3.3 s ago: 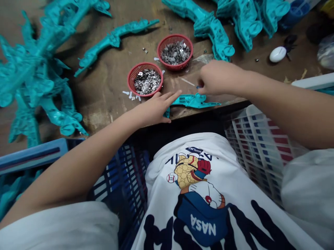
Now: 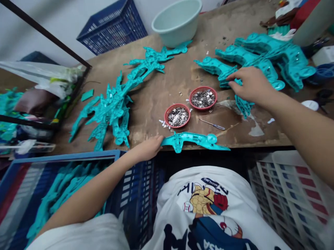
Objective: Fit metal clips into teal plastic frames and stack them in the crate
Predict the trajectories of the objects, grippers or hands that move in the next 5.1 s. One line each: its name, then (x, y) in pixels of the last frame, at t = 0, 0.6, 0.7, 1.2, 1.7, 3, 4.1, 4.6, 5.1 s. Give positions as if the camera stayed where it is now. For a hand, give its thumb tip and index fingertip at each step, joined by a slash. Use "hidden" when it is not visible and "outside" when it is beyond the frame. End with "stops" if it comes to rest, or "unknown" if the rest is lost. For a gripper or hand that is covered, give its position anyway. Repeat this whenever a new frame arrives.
left hand: (160, 147)/(162, 147) (180, 122)/(181, 124) (179, 122)/(181, 125) (181, 123)/(185, 123) (185, 117)/(186, 119) (185, 119)/(191, 113) (197, 121)/(189, 117) (189, 137)/(190, 140) (194, 138)/(196, 140)
right hand: (229, 83)/(223, 81) (203, 98)/(203, 97) (203, 96)/(202, 94) (201, 120)/(199, 120) (201, 127)/(198, 131) (198, 128)/(197, 128) (186, 125)/(194, 119) (199, 125)/(198, 123) (201, 130)/(199, 133)

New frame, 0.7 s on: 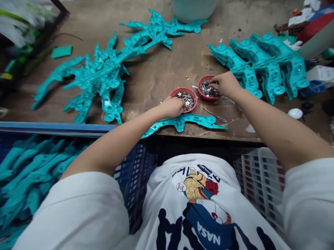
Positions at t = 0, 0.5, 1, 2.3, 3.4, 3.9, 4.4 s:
left hand: (181, 108)/(181, 112) (183, 109)/(186, 110) (188, 104)/(190, 106) (189, 105)/(197, 101) (209, 107)/(198, 103) (190, 125)/(190, 128) (193, 126)/(195, 129)
right hand: (209, 85)/(207, 84) (205, 109)/(203, 110) (203, 117)/(199, 120) (201, 117)/(198, 117) (195, 110)/(201, 106) (202, 114)/(201, 112) (203, 120)/(199, 123)

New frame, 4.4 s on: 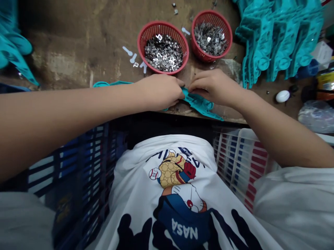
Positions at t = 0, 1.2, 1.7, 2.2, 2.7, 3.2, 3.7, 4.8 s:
thin metal hand tool: hidden (202, 84) (196, 94) (197, 99) (211, 72) (203, 80) (217, 79) (217, 79)
left hand: (176, 99)/(177, 102) (174, 94)/(182, 92) unknown
right hand: (190, 91)/(184, 95) (205, 93)/(208, 92) (198, 103)/(196, 104) (193, 102)/(199, 102) (191, 91)/(191, 86) (192, 89)/(189, 86) (184, 102)/(190, 97) unknown

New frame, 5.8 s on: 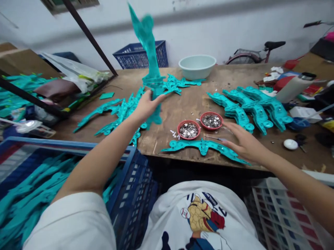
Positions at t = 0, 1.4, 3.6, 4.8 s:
right hand: (218, 140)/(217, 121) (211, 121)/(211, 119) (210, 118)/(213, 114) (221, 117)/(216, 116)

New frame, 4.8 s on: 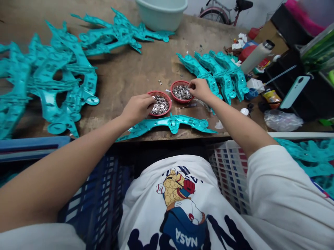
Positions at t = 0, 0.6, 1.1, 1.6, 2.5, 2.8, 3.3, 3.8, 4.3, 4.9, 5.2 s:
left hand: (152, 104)/(156, 106) (153, 107)/(159, 108) (162, 114)/(165, 114) (165, 121)/(169, 122) (164, 120)/(168, 122) (168, 121)/(169, 122) (174, 121)/(174, 116) (164, 133)/(180, 125) (160, 127)/(174, 117) (163, 127)/(177, 123) (160, 129)/(176, 122)
right hand: (192, 90)/(186, 89) (189, 91)/(187, 91) (187, 97)/(187, 97) (194, 118)/(193, 121) (192, 119)/(192, 123) (189, 118)/(184, 117) (178, 122)/(172, 123) (191, 115)/(185, 114) (189, 117)/(185, 120) (195, 108)/(189, 106) (198, 114)/(194, 113)

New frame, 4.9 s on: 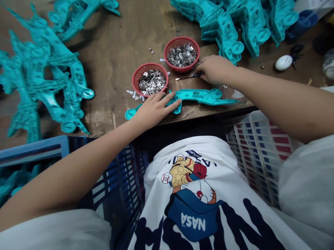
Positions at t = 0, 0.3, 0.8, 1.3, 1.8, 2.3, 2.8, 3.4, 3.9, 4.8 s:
teal plastic frame: (176, 100) (176, 101) (178, 98) (177, 98) (176, 98) (176, 98) (174, 100) (180, 115) (183, 107) (177, 103)
teal plastic frame: hidden hidden hidden hidden hidden hidden hidden (60, 64) (60, 64) (63, 57)
thin metal hand tool: (190, 76) (194, 80) (199, 90) (197, 82) (195, 73) (193, 79) (200, 82) (209, 79) (209, 79) hidden
left hand: (165, 109)/(181, 102) (163, 112)/(179, 101) (186, 110)/(188, 87) (181, 106)/(185, 87) (180, 104)/(188, 89) (180, 104)/(187, 89) (155, 94)/(154, 96) (153, 124)/(152, 113) (155, 119)/(154, 108) unknown
right hand: (202, 77)/(195, 76) (206, 84)/(201, 84) (205, 95)/(204, 95) unknown

